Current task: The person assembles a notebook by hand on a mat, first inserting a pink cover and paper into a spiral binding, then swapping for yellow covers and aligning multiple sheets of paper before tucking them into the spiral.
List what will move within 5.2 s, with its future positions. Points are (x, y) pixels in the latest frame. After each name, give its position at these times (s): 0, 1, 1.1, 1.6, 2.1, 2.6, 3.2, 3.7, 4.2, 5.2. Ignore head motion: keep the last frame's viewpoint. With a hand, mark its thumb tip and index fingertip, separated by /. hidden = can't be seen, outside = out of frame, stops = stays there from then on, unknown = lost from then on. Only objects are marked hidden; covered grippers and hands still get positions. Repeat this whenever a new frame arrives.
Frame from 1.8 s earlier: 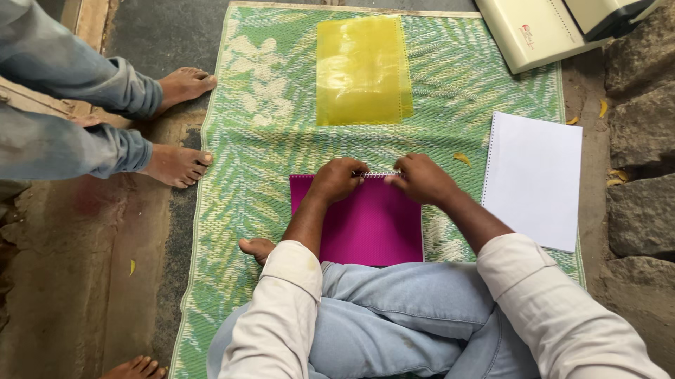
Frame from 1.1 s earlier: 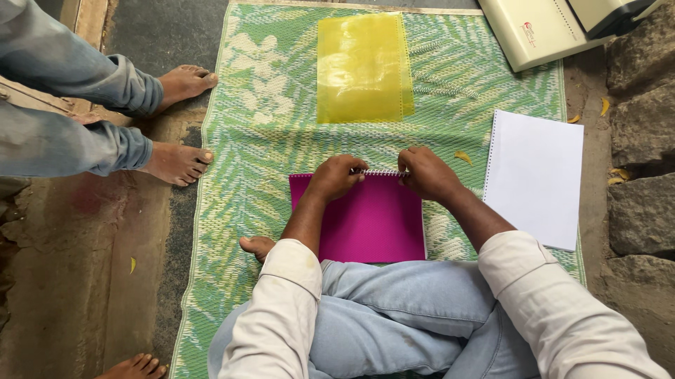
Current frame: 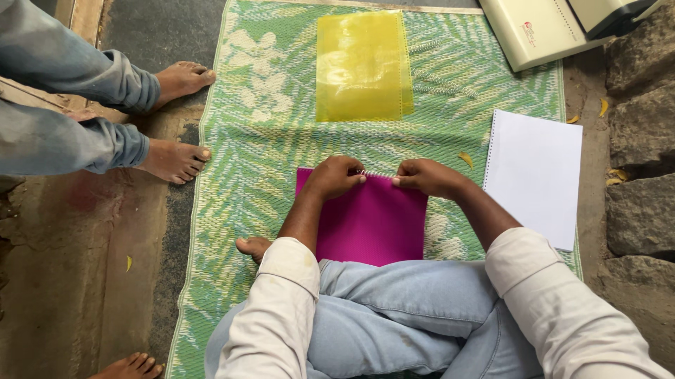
left hand: (364, 179)/(363, 169) (362, 179)/(362, 169) (364, 175)/(365, 168) (358, 180)/(362, 168) (357, 180)/(361, 168) (356, 179)/(359, 169) (356, 178)/(357, 169) (357, 184)/(359, 170) (352, 180)/(355, 169) (348, 184)/(352, 170)
right hand: (392, 180)/(401, 186) (400, 174)/(404, 180) (399, 179)/(405, 179) (389, 186)/(399, 172) (396, 177)/(398, 178) (397, 181)/(403, 175) (387, 179)/(390, 176) (389, 186)/(398, 174) stops

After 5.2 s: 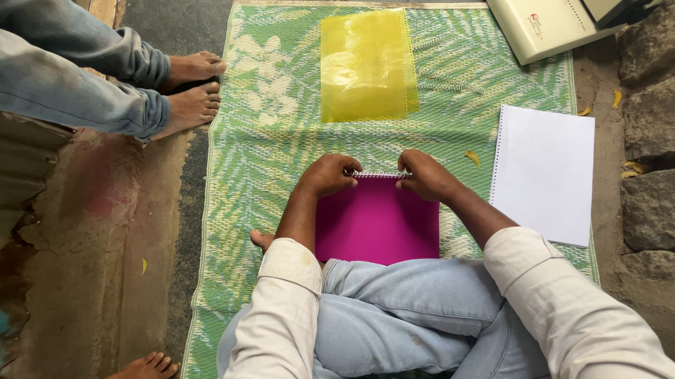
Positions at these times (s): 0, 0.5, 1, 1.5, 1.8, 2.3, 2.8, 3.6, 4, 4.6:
right hand: (396, 184)/(403, 170) (392, 176)/(395, 174) (395, 182)/(407, 180) (392, 186)/(404, 174) (395, 181)/(404, 174) (388, 182)/(393, 164) (388, 177)/(389, 176) (389, 186)/(396, 168) (392, 181)/(400, 174) (384, 179)/(388, 176)

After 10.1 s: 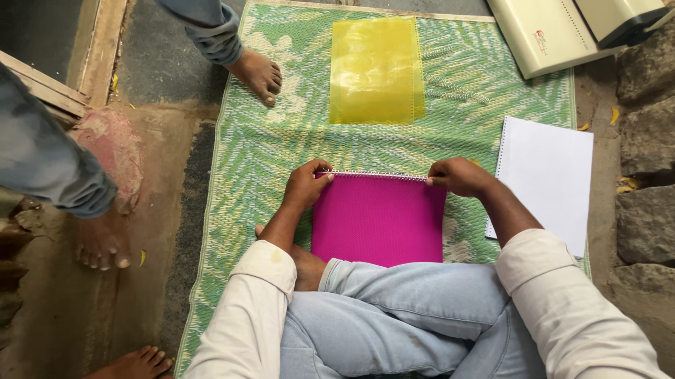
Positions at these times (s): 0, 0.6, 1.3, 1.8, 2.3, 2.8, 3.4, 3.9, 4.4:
left hand: (332, 177)/(330, 169) (328, 171)/(326, 161) (329, 170)/(330, 163) (331, 169)/(330, 160) (330, 172)/(332, 160) (336, 171)/(339, 162) stops
right hand: (427, 183)/(432, 181) (423, 198)/(430, 199) (411, 187)/(415, 178) (410, 181)/(412, 182) (405, 184)/(411, 180) (397, 183)/(401, 184) (387, 187)/(399, 182) (385, 185)/(393, 178) (383, 183)/(386, 178)

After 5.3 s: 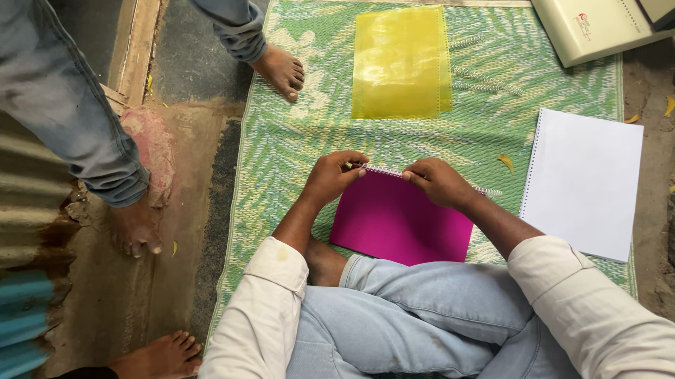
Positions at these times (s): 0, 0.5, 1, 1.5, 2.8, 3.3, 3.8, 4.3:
left hand: (365, 172)/(366, 160) (366, 168)/(367, 162) (368, 172)/(371, 162) (370, 172)/(370, 161) (376, 170)/(376, 165) (338, 166)/(338, 161) (338, 164)/(338, 162) (338, 161)/(338, 158)
right hand: (402, 177)/(406, 177) (402, 175)/(402, 173) (399, 176)/(402, 176) (398, 179)/(401, 175) (394, 184)/(401, 171) (449, 175)/(450, 174) (448, 179)/(449, 178) (450, 186)/(451, 189)

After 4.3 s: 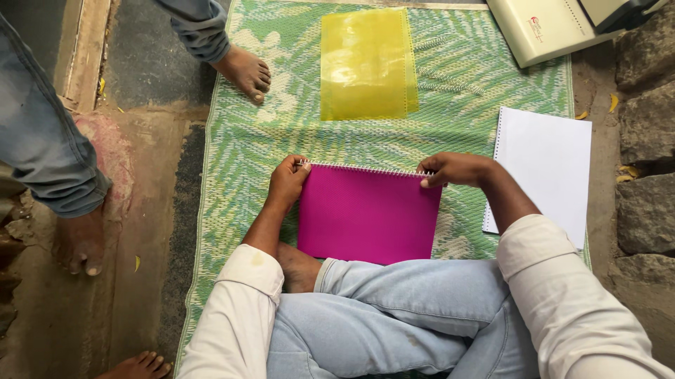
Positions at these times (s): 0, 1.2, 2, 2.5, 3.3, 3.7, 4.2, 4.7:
pink spiral notebook: (368, 215) (366, 215) (348, 173) (341, 181) (344, 184) (343, 185) (294, 165) (239, 172)
yellow plastic cover sheets: (368, 65) (368, 65) (368, 65) (368, 65) (368, 65) (370, 54) (501, 70) (419, 127)
left hand: (310, 163)/(310, 161) (316, 165)/(316, 156) (283, 138)/(286, 138) (278, 154)/(253, 142) (337, 176)/(329, 162) (314, 177)/(293, 144) (244, 147)/(242, 133) (202, 188)/(187, 169)
right hand: (421, 184)/(422, 187) (400, 181)/(403, 170) (414, 149)/(414, 139) (407, 150)/(414, 138) (381, 101)/(419, 88) (402, 69)/(409, 68) (533, 147)/(539, 121) (451, 159)/(451, 137)

